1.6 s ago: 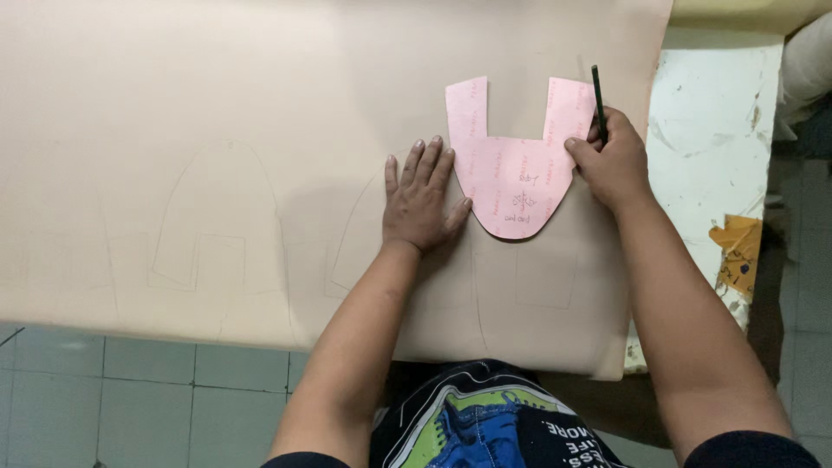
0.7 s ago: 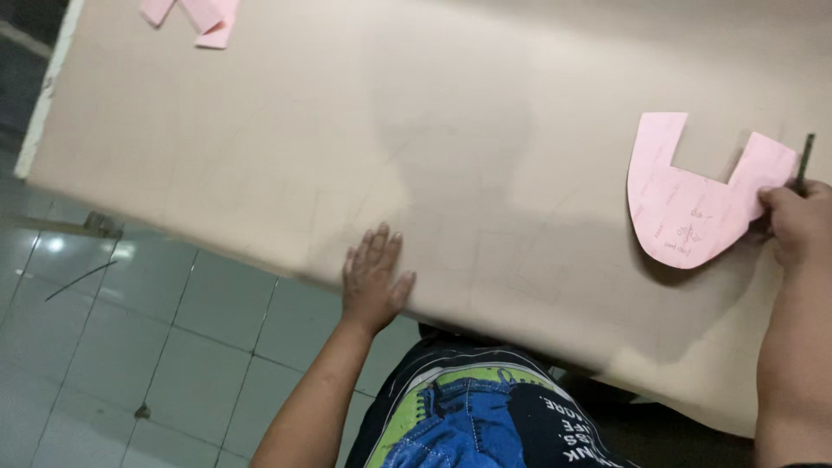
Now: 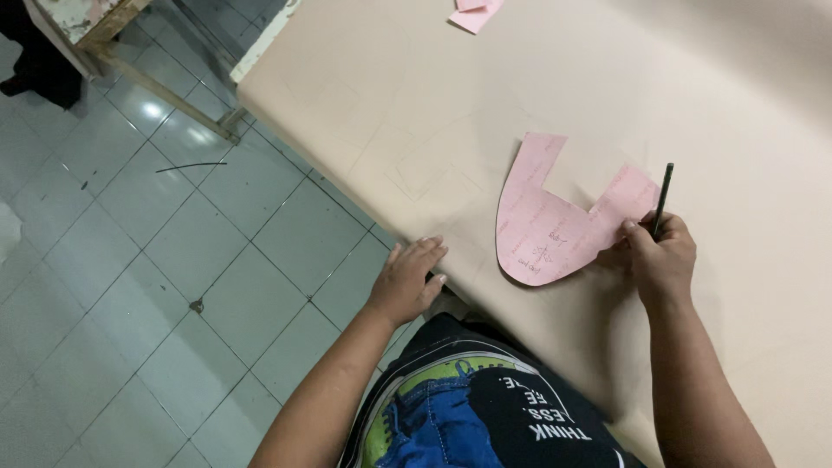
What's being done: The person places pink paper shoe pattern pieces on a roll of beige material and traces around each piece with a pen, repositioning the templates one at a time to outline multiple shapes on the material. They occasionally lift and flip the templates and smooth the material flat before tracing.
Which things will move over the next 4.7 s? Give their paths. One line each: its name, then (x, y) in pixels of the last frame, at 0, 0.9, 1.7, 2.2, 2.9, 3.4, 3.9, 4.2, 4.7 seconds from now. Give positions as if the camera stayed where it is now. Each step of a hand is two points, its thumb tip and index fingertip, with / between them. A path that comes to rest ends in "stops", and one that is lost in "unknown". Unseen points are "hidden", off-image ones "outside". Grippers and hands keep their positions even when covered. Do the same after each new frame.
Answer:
pink shoe pattern with red print: (556, 231) (451, 93) (454, 68) (455, 64) (451, 71) (452, 76) (447, 65) (442, 58) (448, 67)
dark green pen: (662, 202) (542, 54) (538, 25) (542, 22) (537, 31) (538, 33) (533, 25) (528, 21) (533, 28)
large beige material sheet: (624, 182) (624, 182) (624, 182) (505, 104) (509, 118) (578, 186) stops
left hand: (444, 280)/(445, 248) (316, 122)/(325, 116) (264, 65)/(242, 34) (247, 62)/(255, 71) (229, 66)/(232, 75) (227, 62)/(221, 58) (381, 62)/(394, 43) outside outside
right hand: (629, 221)/(639, 219) (514, 80)/(526, 85) (513, 39)/(524, 41) (514, 42)/(522, 44) (511, 51)/(519, 52) (513, 53)/(520, 55) (509, 39)/(517, 43) (503, 29)/(515, 31) (513, 36)/(524, 42)

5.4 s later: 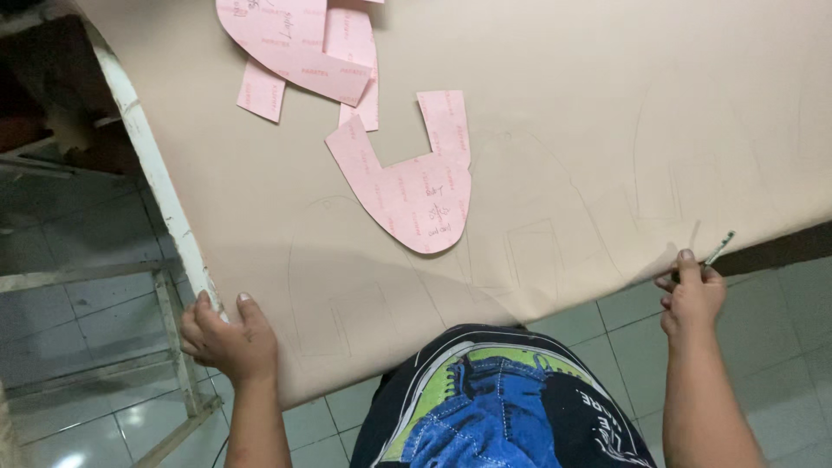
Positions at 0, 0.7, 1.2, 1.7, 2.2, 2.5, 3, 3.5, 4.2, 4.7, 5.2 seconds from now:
pink shoe pattern with red print: (419, 195) (419, 195) (419, 195) (419, 195) (419, 195) (435, 225) (573, 299) (780, 287) (804, 131) (782, 66) (767, 75)
dark green pen: (712, 255) (727, 264) (653, 274) (490, 247) (468, 217) (490, 178) (687, 249) outside outside outside outside
left hand: (247, 300)/(203, 296) (275, 337)/(244, 339) (386, 267)/(376, 247) (397, 126)/(349, 84) (378, 134)/(326, 98) (385, 196)/(359, 190) (526, 268)/(535, 284) (746, 271)/(744, 264) (783, 142)/(748, 119) (777, 107)/(743, 46) (761, 115)/(736, 53)
right hand: (685, 250)/(694, 261) (686, 262)/(693, 276) (628, 291)/(632, 293) (504, 266)/(490, 229) (472, 225)/(470, 199) (489, 202)/(487, 198) (661, 269)/(648, 280) outside outside outside outside/(825, 51)

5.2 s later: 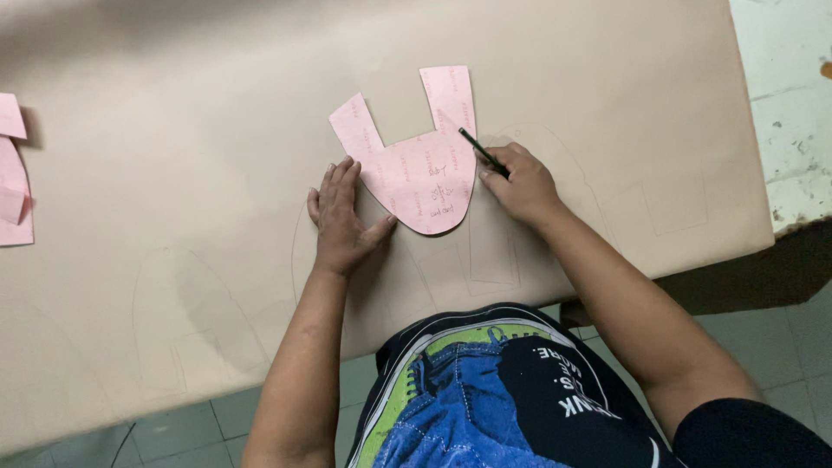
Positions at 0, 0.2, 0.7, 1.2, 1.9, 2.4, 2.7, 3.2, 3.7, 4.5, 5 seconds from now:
dark green pen: (484, 152) (484, 153) (484, 159) (479, 151) (481, 152) (480, 155) (478, 159) (469, 155) (498, 152) (506, 265) (509, 279)
plain pink shoe pattern: (8, 120) (8, 120) (8, 120) (8, 120) (8, 120) (8, 120) (8, 120) (8, 120) (8, 120) outside (46, 150)
plain pink shoe pattern: (10, 169) (10, 169) (10, 169) (10, 169) (10, 169) (10, 169) (10, 169) (10, 169) (10, 169) outside (98, 186)
left hand: (396, 219)/(355, 161) (394, 217)/(356, 160) (394, 217)/(355, 159) (376, 192)/(333, 115) (382, 197)/(326, 102) (382, 196)/(331, 105) (382, 198)/(331, 108) (379, 194)/(325, 103) (288, 165)/(242, 125) (19, 185)/outside (9, 276)/(33, 239)
right hand: (481, 170)/(479, 153) (482, 176)/(478, 154) (484, 185)/(477, 160) (473, 177)/(479, 161) (474, 174)/(478, 158) (480, 175)/(480, 160) (482, 176)/(478, 159) (459, 193)/(478, 153) (474, 186)/(509, 155) (497, 285)/(518, 271) (504, 297)/(520, 284)

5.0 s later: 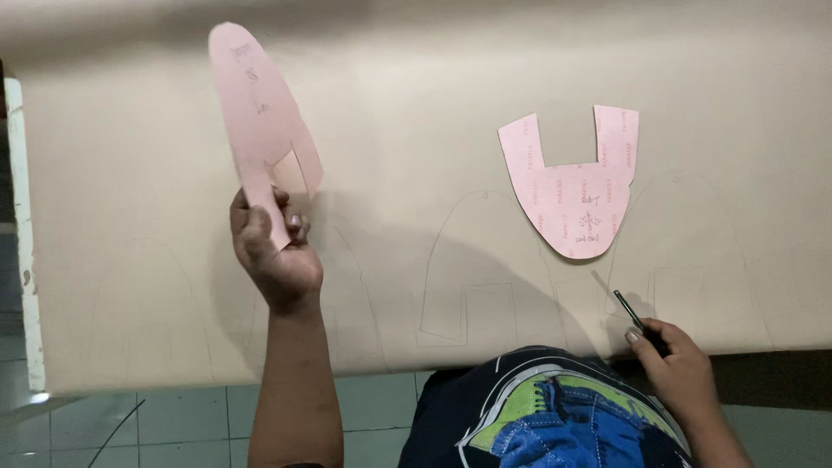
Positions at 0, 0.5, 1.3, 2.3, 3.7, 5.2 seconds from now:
pink shoe pattern with red print: (576, 203) (576, 203) (576, 203) (572, 204) (566, 206) (768, 193)
dark green pen: (636, 319) (661, 319) (781, 299) (807, 98) (708, 142) outside
plain pink shoe pattern: (257, 110) (241, 208) (729, 256) (733, 69) (720, 73) (720, 73)
plain pink shoe pattern: (302, 149) (346, 184) (366, 204) stops
left hand: (255, 207)/(265, 181) (229, 277)/(248, 241) (638, 315)/(642, 296) (572, 249)/(560, 221) (564, 219)/(509, 192) (715, 226)/(722, 199)
right hand: (632, 335)/(643, 326) (662, 338)/(667, 319) (759, 319)/(738, 305) (777, 118)/(777, 118) (704, 169)/(700, 160) (831, 219)/(828, 219)

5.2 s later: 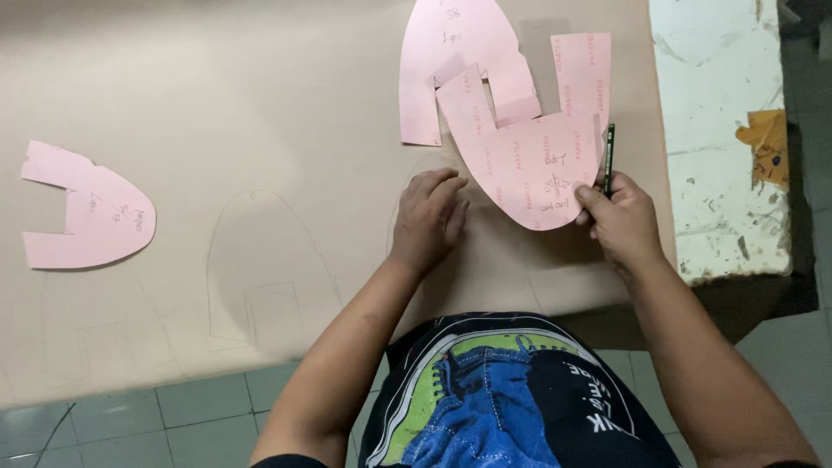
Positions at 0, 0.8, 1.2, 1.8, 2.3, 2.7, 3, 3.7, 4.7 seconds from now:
dark green pen: (608, 160) (606, 161) (604, 162) (592, 162) (587, 165) (585, 162) (586, 163) (597, 171) (596, 170)
left hand: (463, 205)/(462, 179) (470, 212)/(480, 173) (470, 206)/(477, 171) (469, 213)/(477, 173) (469, 216)/(479, 174) (469, 215)/(479, 173) (474, 213)/(481, 173) (474, 213)/(478, 170) (472, 214)/(474, 171)
right hand: (579, 187)/(581, 186) (576, 190)/(583, 188) (576, 190)/(586, 185) (572, 189)/(585, 175) (569, 190)/(586, 180) (572, 186)/(586, 179) (574, 189)/(591, 182) (576, 207)/(595, 158) (572, 207)/(592, 162)

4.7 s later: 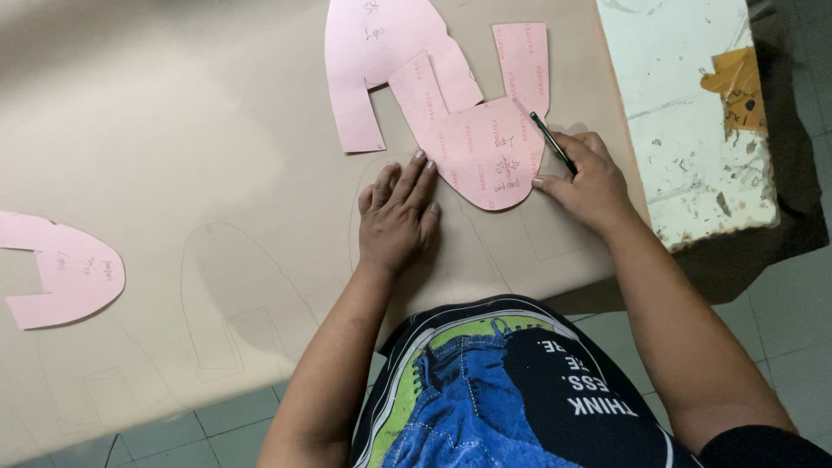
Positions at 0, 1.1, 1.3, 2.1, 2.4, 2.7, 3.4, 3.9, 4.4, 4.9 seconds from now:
dark green pen: (554, 143) (540, 151) (542, 149) (590, 113) (665, 49) (664, 49) (669, 32) stops
right hand: (535, 185)/(550, 135) (524, 213)/(546, 137) (522, 211)/(547, 138) (598, 128)/(599, 118) (662, 59)/(677, 56) (660, 60)/(677, 56) (663, 42)/(686, 36) stops

